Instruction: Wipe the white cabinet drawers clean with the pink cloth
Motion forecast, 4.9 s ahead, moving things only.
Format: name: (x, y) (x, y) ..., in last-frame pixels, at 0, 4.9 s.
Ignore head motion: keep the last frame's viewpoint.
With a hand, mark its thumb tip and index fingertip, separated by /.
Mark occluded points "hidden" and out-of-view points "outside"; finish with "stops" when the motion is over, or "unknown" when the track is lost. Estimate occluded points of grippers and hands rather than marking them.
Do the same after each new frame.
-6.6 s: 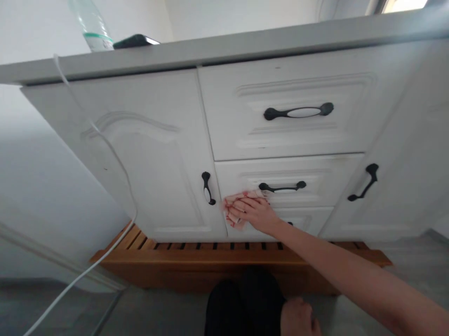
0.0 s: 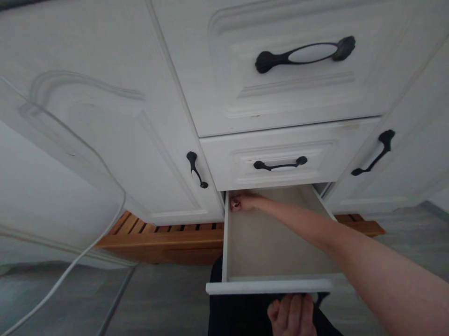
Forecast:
white drawer with black handle: (275, 286) (300, 284)

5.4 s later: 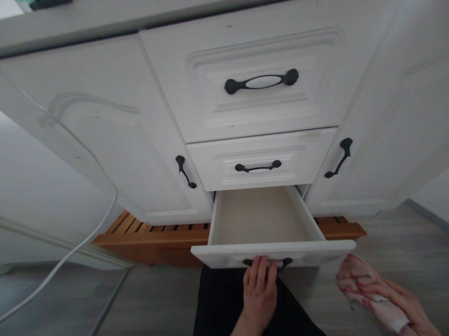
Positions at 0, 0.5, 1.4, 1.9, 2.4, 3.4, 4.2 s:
pink patterned cloth: hidden (333, 276) (224, 199) (222, 211) (270, 219) (246, 202) (268, 232)
white drawer with black handle: (269, 258) (256, 205) stops
left hand: (268, 278)/(274, 264) (255, 219)/(261, 204) (231, 266)/(231, 254) stops

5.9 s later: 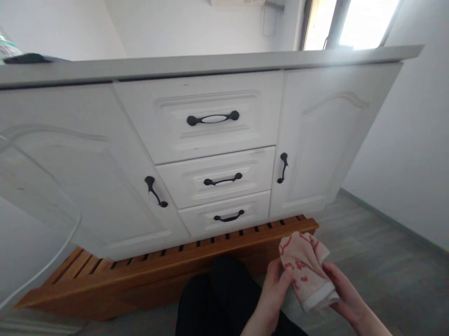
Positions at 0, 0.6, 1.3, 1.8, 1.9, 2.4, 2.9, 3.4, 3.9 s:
pink patterned cloth: (305, 269) (300, 271) (296, 275) (306, 288) (300, 282) (298, 277) (315, 264) (307, 277) (314, 285)
left hand: (288, 268)/(288, 260) (289, 277)/(278, 259) (291, 269)/(292, 263) (282, 262)/(281, 266) (288, 260)/(286, 261) (281, 264)/(285, 256) (312, 297)/(310, 271) (307, 294)/(302, 272) (319, 314)/(293, 258)

